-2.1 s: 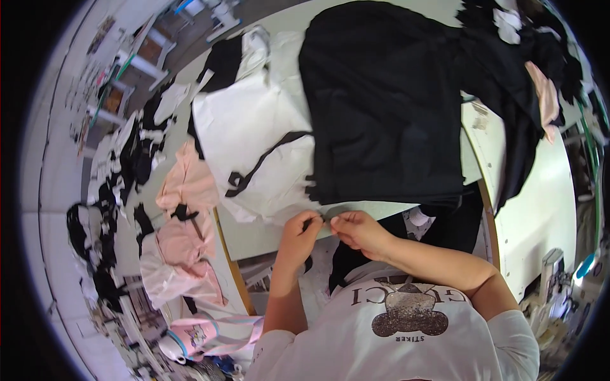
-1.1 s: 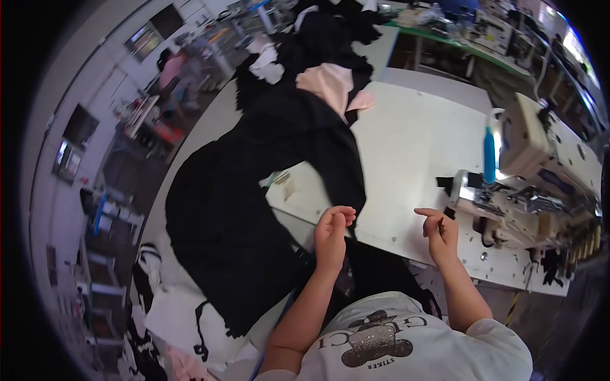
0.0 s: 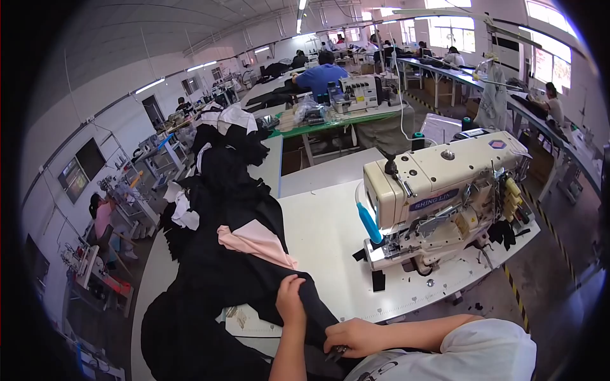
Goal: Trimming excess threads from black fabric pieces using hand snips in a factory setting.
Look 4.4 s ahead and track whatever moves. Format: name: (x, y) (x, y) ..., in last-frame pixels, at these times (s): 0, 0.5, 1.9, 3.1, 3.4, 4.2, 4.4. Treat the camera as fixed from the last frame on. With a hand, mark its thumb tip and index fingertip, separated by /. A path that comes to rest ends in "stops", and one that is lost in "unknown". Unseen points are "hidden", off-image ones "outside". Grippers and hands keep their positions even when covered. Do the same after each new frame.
black thread snips: (335, 353) (335, 332) (298, 284) (301, 333) (302, 339) (273, 355) (285, 372)
pink fabric panel: (257, 243) (257, 243) (257, 243) (248, 284) (276, 311) (266, 330) (259, 333)
black fabric panel: (286, 291) (222, 296) (180, 275) outside outside outside outside
left hand: (297, 288)/(300, 281) (140, 293)/(140, 286) (122, 271)/(122, 259) outside outside (272, 377)/(276, 373) (268, 380)/(269, 370)
right hand: (340, 351)/(328, 348) (343, 328)/(331, 321) (285, 284)/(277, 283) (259, 319)/(255, 318) (294, 341)/(285, 344) (275, 358)/(271, 349) (284, 367)/(283, 368)

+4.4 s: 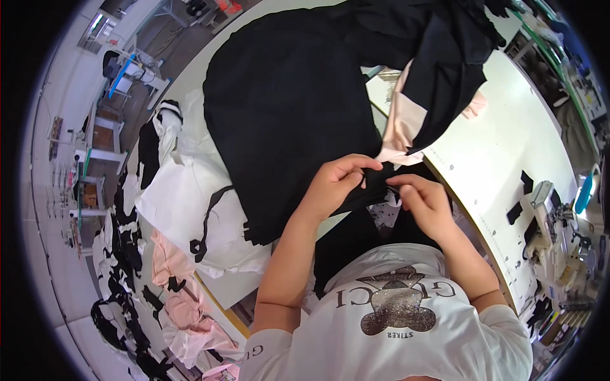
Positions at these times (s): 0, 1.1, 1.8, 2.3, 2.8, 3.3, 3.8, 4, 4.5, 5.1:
black thread snips: (394, 190) (502, 150) hidden (559, 54) (333, 187) (298, 205) (344, 148) (346, 152) (382, 156) (389, 187)
pink fabric panel: (403, 122) (462, 132) (446, 22) (393, 48) (288, 70) (286, 119) (287, 117) (286, 102) (289, 84) (278, 91)
black fabric panel: (291, 124) (236, 141) stops
black fabric panel: (446, 81) (446, 81) (446, 81) (446, 81) (446, 81) (446, 81) (446, 81) (446, 81) (446, 81) (421, 132)
left hand: (361, 178)/(377, 170) (473, 132)/(482, 114) outside outside (211, 40)/(208, 33) (263, 84)/(254, 72) (251, 58)/(248, 55) (288, 33)/(289, 28) (326, 129)/(319, 110) (314, 196)/(311, 178)
right hand: (403, 185)/(393, 182) (480, 141)/(483, 123) unknown

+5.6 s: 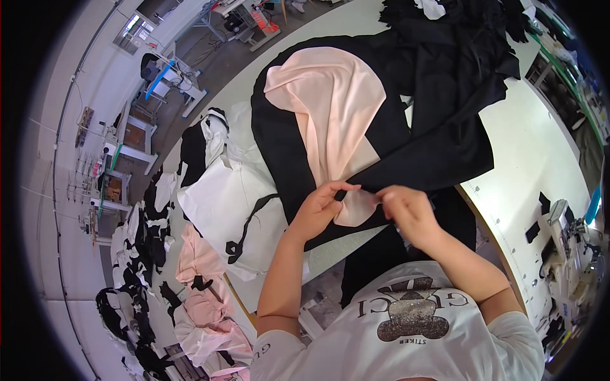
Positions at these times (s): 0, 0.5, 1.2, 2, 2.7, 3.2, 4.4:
black thread snips: (379, 201) (349, 205) (345, 206) (342, 206) (407, 183) (447, 172) (536, 127)
pink fabric panel: (329, 119) (328, 121) (328, 118) (327, 118) (328, 123) (316, 137) (346, 117)
black fabric panel: (438, 157) (435, 158) (437, 160) (446, 162) (452, 150) (456, 156) (486, 134)
left hand: (340, 204)/(350, 188) (345, 216)/(355, 176) (353, 215)/(358, 174) (342, 214)/(353, 173) (310, 231)/(331, 217) (274, 139)/(268, 125) (522, 172)/(469, 99)
right hand: (383, 196)/(382, 196) (353, 201)/(359, 205) (350, 202)/(354, 208) (349, 203)/(353, 211) (391, 193)/(386, 172) (444, 177)/(447, 170) (533, 136)/(543, 119)

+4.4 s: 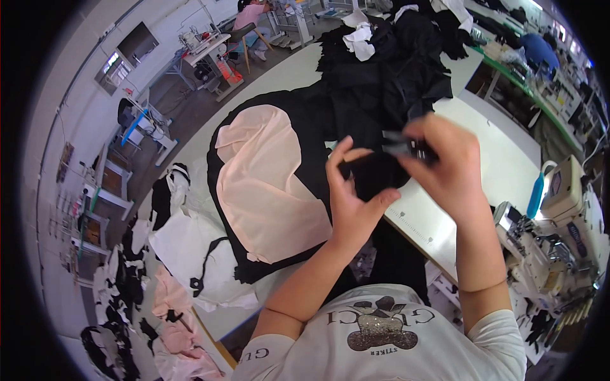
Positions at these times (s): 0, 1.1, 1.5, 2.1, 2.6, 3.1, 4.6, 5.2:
black thread snips: (408, 150) hidden (374, 158) (287, 236) (373, 182) (376, 179) (338, 239) (334, 227)
black fabric panel: (376, 167) (443, 105) (323, 123) (274, 173) (276, 183) (275, 180) stops
black fabric panel: hidden hidden hidden (373, 153) (382, 158) (382, 158) (375, 181) (380, 178)
left hand: (402, 194)/(348, 142) (307, 67)/(309, 61) (227, 59)/(238, 53) (249, 201)/(253, 196) (249, 254)/(252, 251) (244, 253)/(247, 247) (324, 234)/(336, 222) (327, 238)/(341, 216)

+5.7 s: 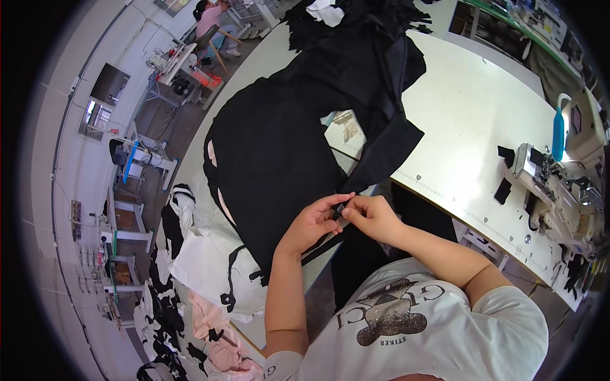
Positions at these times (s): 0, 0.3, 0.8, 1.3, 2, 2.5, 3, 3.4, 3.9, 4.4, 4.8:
black thread snips: (339, 211) (356, 204) (415, 172) (527, 48) hidden hidden hidden hidden hidden (310, 258) (259, 284)
black fabric panel: (389, 143) (393, 138) (385, 112) (464, 110) (460, 86) (481, 89) (492, 104) (503, 112) (426, 83) (290, 139) (262, 168)
left hand: (342, 224)/(348, 196) (340, 223)/(345, 203) (396, 156)/(395, 132) (496, 96)/(478, 52) (323, 126)/(327, 114) (377, 149)/(364, 126) (406, 145)/(400, 135) (415, 146)/(406, 140) (269, 38)/(283, 35) (216, 109)/(222, 105) (213, 158)/(219, 155)
right hand: (345, 212)/(351, 217) (351, 215)/(344, 196) (402, 174)/(405, 161) (494, 52)/(494, 39) unknown

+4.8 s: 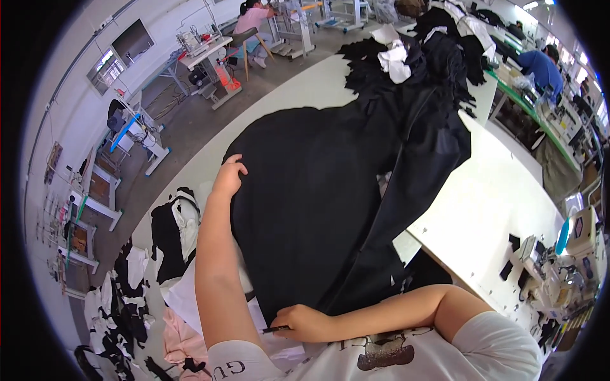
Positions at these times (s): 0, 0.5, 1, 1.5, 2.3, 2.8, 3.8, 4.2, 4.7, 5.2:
black thread snips: (277, 330) (365, 302) (380, 261) (378, 264) (392, 239) (529, 206) hidden (602, 155) (598, 149) (357, 303)
black fabric panel: (300, 205) (301, 211) (323, 208) (323, 208) (313, 188) stops
black fabric panel: (415, 186) (414, 185) (439, 193) (447, 193) (470, 193) (481, 207) (523, 142) (489, 203) (476, 211) (338, 179)
left hand: (237, 171)/(245, 170) (353, 245)/(353, 241) (372, 270)/(381, 248) (375, 279)/(376, 251) (365, 260)/(367, 249) (488, 245)/(489, 214) (368, 74)/(380, 67) (364, 186)/(380, 168) (384, 130)/(390, 129) (252, 125)/(261, 125)
right hand: (279, 334)/(274, 326) (362, 308)/(356, 304) (387, 260)/(383, 267) (378, 267)/(379, 272) (397, 244)/(388, 236) (521, 206)/(527, 194) unknown

